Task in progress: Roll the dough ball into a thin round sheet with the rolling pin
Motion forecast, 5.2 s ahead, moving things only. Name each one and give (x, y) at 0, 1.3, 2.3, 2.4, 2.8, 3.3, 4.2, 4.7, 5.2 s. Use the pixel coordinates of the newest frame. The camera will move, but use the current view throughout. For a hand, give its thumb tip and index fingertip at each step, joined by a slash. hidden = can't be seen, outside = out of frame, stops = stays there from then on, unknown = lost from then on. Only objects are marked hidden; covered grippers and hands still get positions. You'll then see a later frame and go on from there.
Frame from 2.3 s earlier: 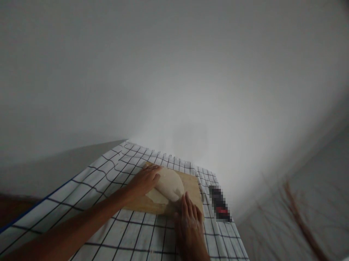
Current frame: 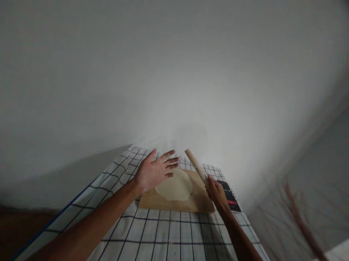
wooden rolling pin: (200, 171) (191, 168) (199, 162) (199, 163) (200, 164) (197, 170) (204, 167) (213, 178) (209, 178)
right hand: (209, 177)/(206, 188) (195, 177)/(193, 178) (201, 174)/(202, 176) (202, 174)/(202, 174) (203, 174)/(202, 174) (201, 174)/(202, 183) (202, 173)/(205, 182) (213, 167)/(211, 177) (210, 167)/(207, 177)

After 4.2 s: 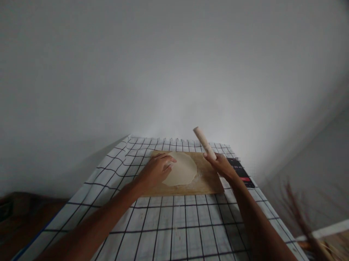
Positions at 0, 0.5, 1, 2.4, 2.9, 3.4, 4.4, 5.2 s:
wooden rolling pin: (207, 147) (218, 158) (213, 158) (205, 161) (202, 161) (204, 159) (206, 160) (214, 155)
round dough sheet: (178, 168) (180, 168) (176, 165) (178, 159) (163, 153) (174, 166) (176, 170) (177, 172)
left hand: (171, 167)/(178, 163) (175, 173)/(183, 169) (191, 182)/(185, 177) (181, 165)/(186, 160) (152, 140)/(159, 140) (162, 148)/(172, 153) (166, 143)/(168, 140) (182, 175)/(185, 163)
right hand: (205, 154)/(210, 163) (216, 145)/(215, 157) (213, 146)/(210, 158) (201, 151)/(202, 166) (196, 155)/(192, 163) (197, 156)/(193, 157) (198, 155)/(196, 155) (207, 150)/(206, 153)

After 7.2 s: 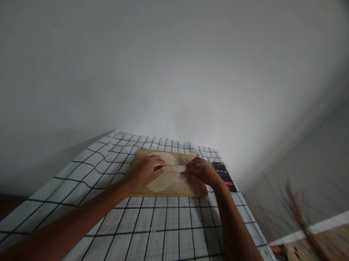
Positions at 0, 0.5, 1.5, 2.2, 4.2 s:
wooden rolling pin: (178, 169) (178, 173) (175, 177) (177, 171) (177, 167)
right hand: (187, 172)/(186, 171) (181, 178)/(181, 172) (180, 181)/(180, 176) (183, 175)/(186, 173) unknown

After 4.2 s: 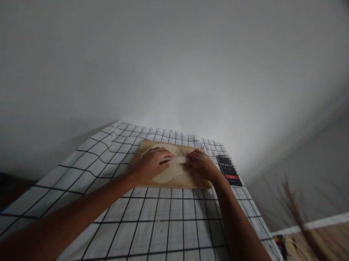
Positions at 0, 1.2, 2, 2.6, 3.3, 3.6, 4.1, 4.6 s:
wooden rolling pin: (181, 159) (179, 160) (181, 159) (181, 166) (180, 167) (178, 169) (177, 171) (179, 166)
left hand: (170, 163)/(175, 159) (170, 163)/(176, 158) (170, 164)/(177, 158) (173, 168)/(178, 163) (173, 163)/(174, 165) (170, 157)/(171, 159) (168, 156)/(169, 159) (171, 159)/(171, 160)

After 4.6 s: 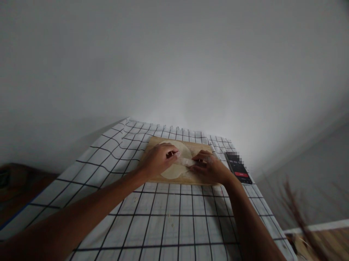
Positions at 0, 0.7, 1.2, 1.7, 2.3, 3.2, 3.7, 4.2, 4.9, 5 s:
wooden rolling pin: (187, 162) (189, 166) (191, 162) (195, 164) (205, 167) (215, 170) (213, 165) (203, 166) (187, 160) (188, 160)
left hand: (179, 155)/(179, 156) (183, 166)/(184, 162) (184, 158)/(185, 157) (183, 161)/(186, 160) (183, 166)/(190, 162) (184, 166)/(192, 165) (181, 163)/(191, 160) (186, 163)/(190, 156) (183, 162)/(184, 159) (183, 162)/(183, 159)
right hand: (192, 168)/(192, 164) (193, 172)/(194, 166) (193, 163)/(194, 163) (208, 168)/(208, 164) (203, 171)/(201, 165) (196, 167)/(194, 167) (197, 159)/(199, 161) (187, 167)/(184, 160) (189, 165)/(189, 159) (193, 164)/(192, 158)

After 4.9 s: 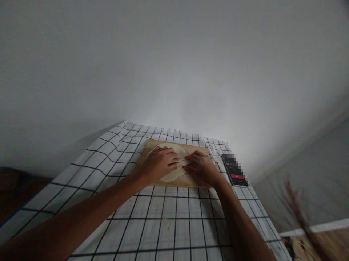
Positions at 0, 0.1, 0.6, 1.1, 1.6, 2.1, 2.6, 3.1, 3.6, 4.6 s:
wooden rolling pin: (184, 162) (185, 162) (184, 155) (184, 153) (184, 155) (185, 161) (184, 161) (184, 161) (184, 164) (183, 159)
left hand: (180, 164)/(181, 161) (180, 164)/(181, 161) (174, 158)/(179, 154) (173, 157)/(180, 154) (175, 160)/(181, 155) (178, 163)/(183, 159) (178, 163)/(182, 159) (178, 164)/(182, 160) (179, 163)/(180, 161) (179, 161)/(180, 157)
right hand: (186, 167)/(186, 161) (190, 166)/(189, 160) (194, 159)/(192, 154) (194, 154)/(190, 149) (191, 159)/(192, 153) (191, 163)/(190, 161) (191, 164)/(190, 161) (191, 164)/(191, 163) (190, 164)/(191, 164) (192, 158)/(188, 166)

